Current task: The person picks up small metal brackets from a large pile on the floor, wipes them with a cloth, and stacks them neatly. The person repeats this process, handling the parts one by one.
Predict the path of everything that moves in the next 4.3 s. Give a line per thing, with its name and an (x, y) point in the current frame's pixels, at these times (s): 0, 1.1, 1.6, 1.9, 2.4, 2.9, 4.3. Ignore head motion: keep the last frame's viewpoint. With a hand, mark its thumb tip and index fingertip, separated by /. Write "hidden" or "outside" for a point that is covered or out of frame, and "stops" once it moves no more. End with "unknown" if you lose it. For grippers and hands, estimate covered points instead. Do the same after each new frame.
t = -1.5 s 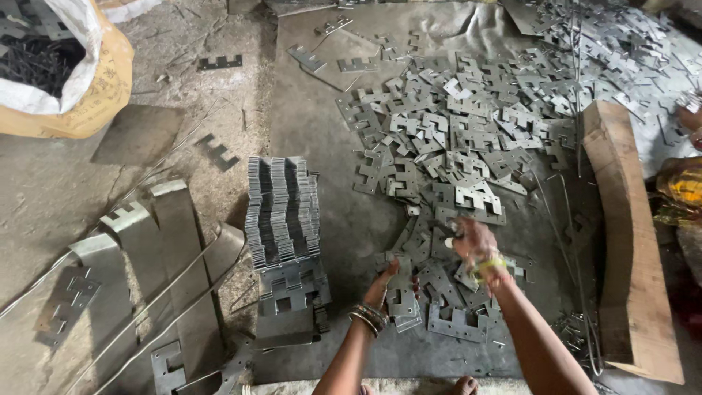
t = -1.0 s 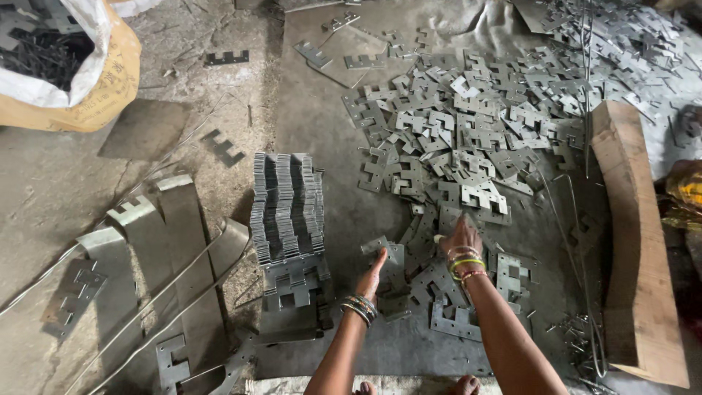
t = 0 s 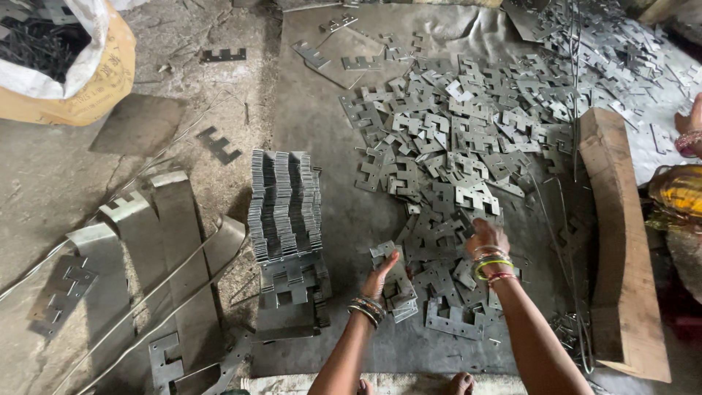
bunch of notched metal plates: (396, 282) (385, 273) (386, 275) (382, 272) (386, 272) (384, 277) (400, 278)
E-shaped metal plate: (454, 320) (454, 320) (454, 320) (454, 320) (454, 320) (454, 320) (445, 300)
left hand: (393, 252)/(400, 252) (371, 251)/(386, 251) (370, 250)/(390, 256) (370, 250)/(391, 262) (366, 244)/(391, 253) (369, 244)/(394, 257) (384, 248)/(396, 249)
right hand: (477, 239)/(474, 226) (429, 233)/(414, 221) (440, 241)/(424, 235) (424, 245)/(404, 232) (430, 251)/(429, 231) (450, 268)/(446, 246) (457, 322)/(442, 304)

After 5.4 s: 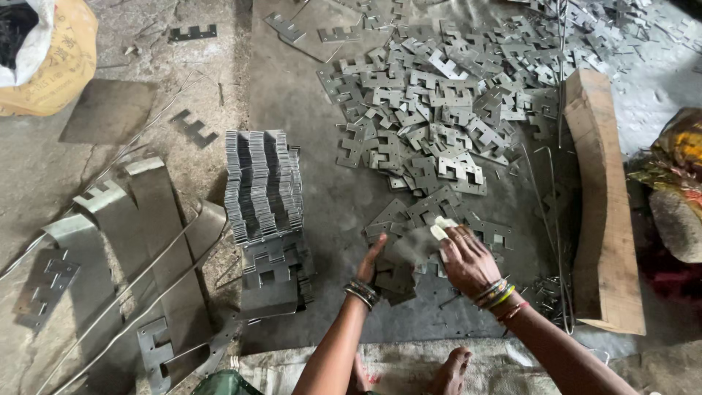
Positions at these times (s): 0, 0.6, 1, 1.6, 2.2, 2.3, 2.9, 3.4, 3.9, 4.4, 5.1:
bunch of notched metal plates: (395, 267) (388, 262) (391, 264) (389, 253) (392, 254) (397, 253) (395, 247) (396, 246) (392, 242) (396, 298) (365, 283)
left hand: (383, 241)/(404, 247) (386, 251)/(397, 253) (386, 248)/(394, 250) (378, 245)/(394, 246) (379, 241)/(399, 242) (384, 241)/(402, 241) (394, 238)/(398, 232) (398, 241)/(394, 233) (394, 240)/(391, 234) (380, 317)/(384, 285) (322, 244)/(345, 238)
right hand: (453, 249)/(448, 229) (498, 238)/(498, 220) (438, 231)/(429, 216) (443, 219)/(441, 201) (441, 221)/(437, 207) (438, 225)/(433, 208) (425, 269)/(413, 250) (424, 256)/(420, 249) (485, 244)/(477, 223) (398, 319)/(401, 269) (375, 298)/(387, 252)

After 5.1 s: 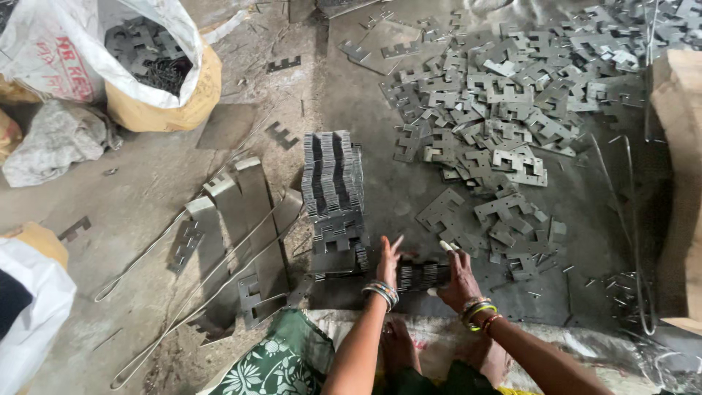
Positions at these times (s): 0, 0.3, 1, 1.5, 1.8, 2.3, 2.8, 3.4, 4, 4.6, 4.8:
bunch of notched metal plates: (422, 275) (429, 273) (427, 275) (434, 271) (434, 266) (357, 232) (344, 237) hidden hidden hidden hidden
bunch of notched metal plates: hidden hidden hidden hidden hidden hidden hidden hidden (428, 264) (417, 272) (433, 238)
left hand: (382, 236)/(405, 233) (436, 236)/(427, 239) (351, 249)/(361, 218) (344, 234)/(350, 214) (343, 226)/(357, 202) (319, 192)/(296, 186) (310, 193)/(292, 191) (456, 252)/(458, 247) (433, 270)/(415, 267) (425, 286)/(423, 269) (440, 247)/(432, 241)
right hand: (432, 290)/(445, 246) (439, 292)/(439, 257) (443, 289)/(437, 260) (442, 288)/(446, 262) (421, 273)/(436, 252) (359, 252)/(356, 217) (364, 249)/(378, 201) (515, 224)/(496, 207) (565, 243)/(577, 227) (544, 243)/(555, 233) (510, 230)/(513, 215)

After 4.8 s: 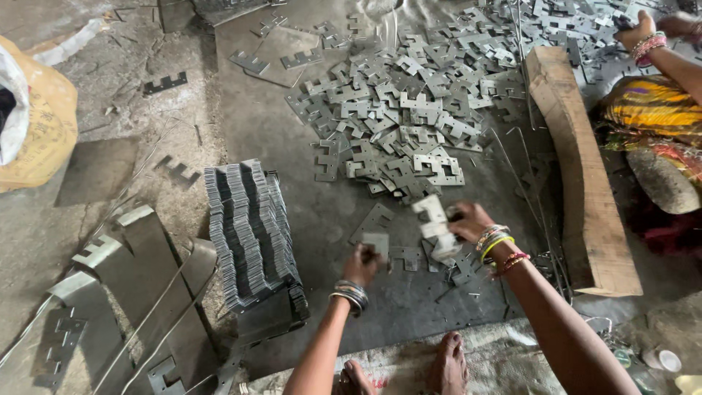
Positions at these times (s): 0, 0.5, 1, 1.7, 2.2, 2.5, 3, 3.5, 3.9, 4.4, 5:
bunch of notched metal plates: (374, 248) (381, 265) (389, 275) (393, 277) (399, 271) (397, 269) (396, 269) (392, 266) (373, 254) (357, 250) (385, 266)
left hand: (383, 256)/(374, 250) (388, 257)/(369, 244) (396, 265)/(388, 256) (388, 262)/(397, 261) (383, 249)/(404, 258) (386, 249)/(402, 251) (377, 247)/(401, 249) (364, 241)/(396, 246) (346, 231)/(378, 234) (328, 229)/(358, 228) (357, 242)/(387, 248)
right hand: (443, 226)/(443, 211) (462, 241)/(446, 237) (467, 238)/(446, 231) (467, 237)/(439, 223) (464, 252)/(438, 237) (460, 245)/(447, 230) (457, 259)/(472, 242) (436, 266)/(429, 244) (427, 253)/(425, 246) (468, 282)/(473, 275) (430, 257)/(433, 242)

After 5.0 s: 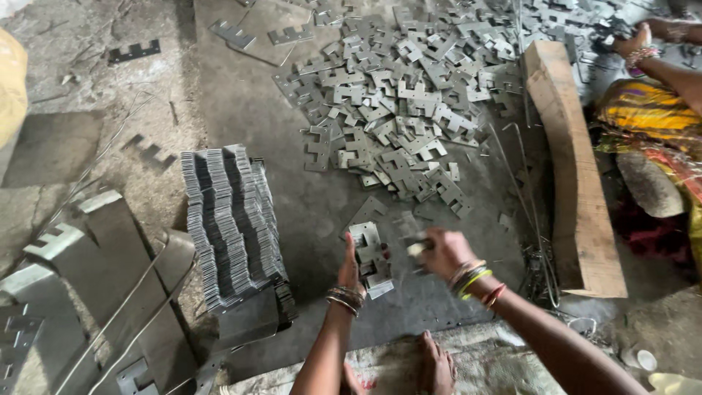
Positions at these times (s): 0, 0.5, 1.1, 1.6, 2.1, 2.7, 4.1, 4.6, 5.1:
left hand: (344, 235)/(374, 240) (325, 238)/(366, 239) (329, 227)/(369, 229) (344, 228)/(368, 232) (336, 230)/(353, 235) (349, 232)/(378, 241) (343, 231)/(380, 238) (356, 233)/(376, 234) (349, 234)/(379, 239)
right hand: (417, 252)/(421, 236) (407, 192)/(428, 165) (424, 246)/(429, 218) (408, 244)/(413, 229) (412, 230)/(414, 216) (466, 250)/(471, 227) (461, 242)/(467, 221) (426, 240)/(427, 213) (413, 226)/(409, 205)

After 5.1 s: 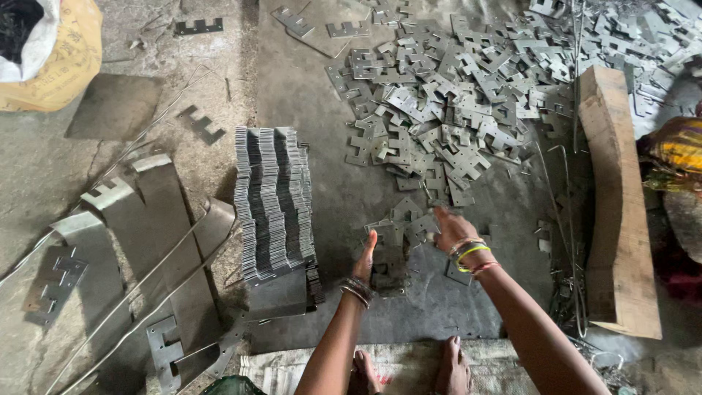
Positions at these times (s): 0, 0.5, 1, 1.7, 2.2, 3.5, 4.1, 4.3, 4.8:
left hand: (371, 232)/(400, 241) (359, 228)/(387, 233) (369, 234)/(383, 233) (375, 235)/(394, 244) (373, 234)/(388, 232) (378, 235)/(406, 239) (361, 235)/(376, 237) (361, 235)/(370, 235) (354, 230)/(369, 230)
right hand: (435, 234)/(434, 212) (433, 238)/(424, 224) (424, 223)/(418, 207) (470, 240)/(470, 220) (453, 241)/(454, 222) (460, 237)/(470, 230) (509, 337)/(513, 310) (496, 322)/(503, 290) (472, 266)/(470, 246)

